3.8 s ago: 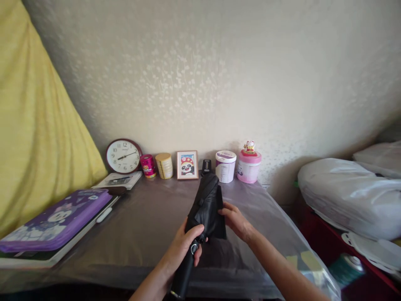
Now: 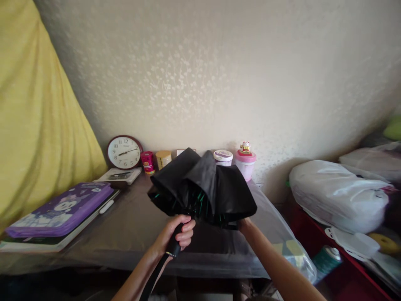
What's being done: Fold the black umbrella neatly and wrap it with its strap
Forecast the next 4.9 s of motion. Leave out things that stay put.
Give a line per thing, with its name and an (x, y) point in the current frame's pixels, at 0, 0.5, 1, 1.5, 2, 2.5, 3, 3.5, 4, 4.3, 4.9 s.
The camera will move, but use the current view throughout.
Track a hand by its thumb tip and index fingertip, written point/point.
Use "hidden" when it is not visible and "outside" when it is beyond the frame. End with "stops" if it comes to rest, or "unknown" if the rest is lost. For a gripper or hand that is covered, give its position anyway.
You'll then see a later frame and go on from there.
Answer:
black folding umbrella: (200, 194) (206, 202) (202, 215) (209, 223) (216, 224) (221, 227) stops
left hand: (191, 218)/(183, 230) (197, 224)/(190, 236) (201, 244)/(198, 237) (199, 248)/(197, 232) (195, 251)/(203, 230) (199, 254)/(208, 235) (200, 251)/(205, 230) (204, 262)/(207, 233) (204, 264)/(208, 236) (203, 265)/(209, 238) (219, 252)/(219, 226)

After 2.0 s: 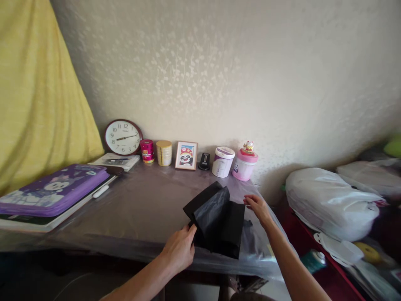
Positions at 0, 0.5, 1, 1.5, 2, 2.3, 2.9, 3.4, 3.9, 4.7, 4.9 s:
black folding umbrella: (214, 220) (218, 223) stops
left hand: (191, 244)/(200, 224) (195, 248)/(205, 230) (196, 245)/(202, 224) (200, 256)/(204, 227) (199, 257)/(205, 231) (198, 259)/(206, 233) (215, 247)/(217, 222) (214, 251)/(212, 221) (214, 253)/(212, 222) (213, 246)/(211, 220) (209, 248)/(209, 219)
right hand: (246, 198)/(244, 198) (226, 187)/(224, 186) (227, 189)/(224, 187) (229, 190)/(226, 190) (222, 187)/(221, 189) (220, 187)/(219, 188) (220, 187)/(219, 184) (205, 211)/(204, 215) (219, 192)/(219, 192) (235, 209)/(240, 209) (234, 206)/(238, 205)

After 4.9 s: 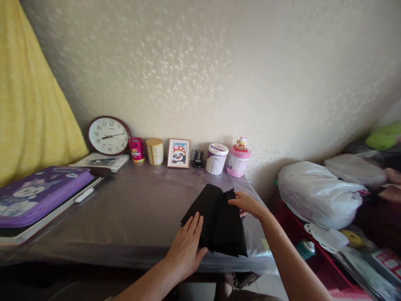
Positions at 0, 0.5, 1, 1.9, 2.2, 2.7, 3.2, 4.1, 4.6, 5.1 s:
left hand: (203, 248)/(202, 218) (199, 251)/(203, 222) (199, 248)/(200, 225) (207, 236)/(206, 215) (206, 237)/(204, 216) (205, 237)/(204, 217) (203, 240)/(203, 216) (203, 234)/(200, 214) (203, 230)/(200, 214) (196, 230)/(200, 213)
right hand: (228, 203)/(232, 202) (211, 193)/(212, 193) (201, 194)/(205, 189) (200, 201)/(197, 203) (200, 203)/(197, 205) (209, 191)/(207, 191) (220, 192)/(221, 192) (231, 199)/(234, 204) (225, 206)/(225, 206) (210, 193)/(213, 195)

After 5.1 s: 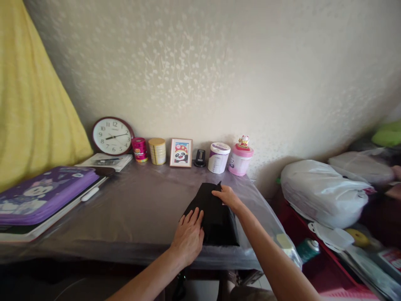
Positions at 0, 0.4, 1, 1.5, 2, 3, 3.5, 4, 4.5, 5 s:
left hand: (199, 228)/(203, 212) (199, 227)/(203, 218) (208, 228)/(209, 224) (206, 233)/(206, 215) (205, 233)/(205, 215) (206, 235)/(205, 214) (204, 233)/(204, 214) stops
right hand: (212, 192)/(215, 194) (202, 193)/(203, 190) (201, 197)/(199, 193) (203, 201)/(199, 201) (201, 197)/(198, 197) (229, 199)/(231, 203) (222, 213)/(217, 211) (229, 214)/(232, 220) (226, 203)/(228, 209) (221, 194)/(221, 196)

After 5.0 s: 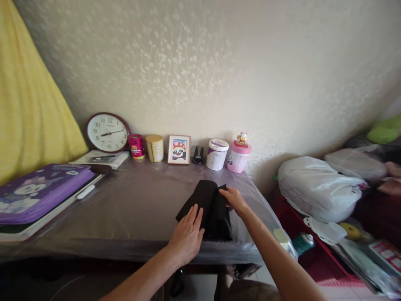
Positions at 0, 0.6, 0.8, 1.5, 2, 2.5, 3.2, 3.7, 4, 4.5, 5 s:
left hand: (202, 228)/(203, 210) (197, 226)/(199, 215) (195, 223)/(197, 222) (202, 227)/(199, 208) (202, 227)/(199, 208) (201, 229)/(198, 208) (198, 229)/(198, 208) stops
right hand: (220, 190)/(220, 193) (202, 186)/(203, 183) (201, 186)/(203, 183) (196, 201)/(194, 205) (201, 189)/(198, 188) (226, 192)/(222, 193) (212, 228)/(208, 230) (223, 201)/(226, 206) (220, 201)/(223, 203) (215, 191)/(215, 192) (201, 188)/(202, 185)

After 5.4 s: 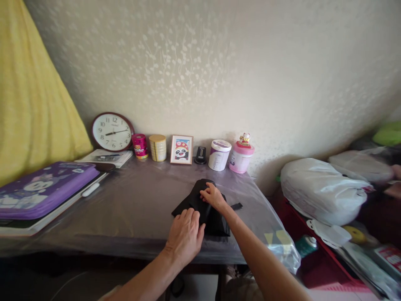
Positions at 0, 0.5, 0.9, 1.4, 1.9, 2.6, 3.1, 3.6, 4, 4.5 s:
left hand: (202, 224)/(200, 220) (204, 223)/(205, 221) (204, 223)/(206, 213) (202, 221)/(200, 208) (199, 229)/(199, 208) (196, 226)/(198, 207) (199, 228)/(200, 209) (198, 228)/(200, 209) (197, 228)/(199, 208) (194, 224)/(195, 208)
right hand: (202, 192)/(203, 184) (201, 199)/(199, 197) (216, 188)/(210, 183) (225, 189)/(218, 186) (218, 211)/(212, 211) (220, 226)/(209, 234) (227, 205)/(226, 207) (222, 202)/(223, 206) (216, 194)/(215, 195) (203, 188)/(203, 185)

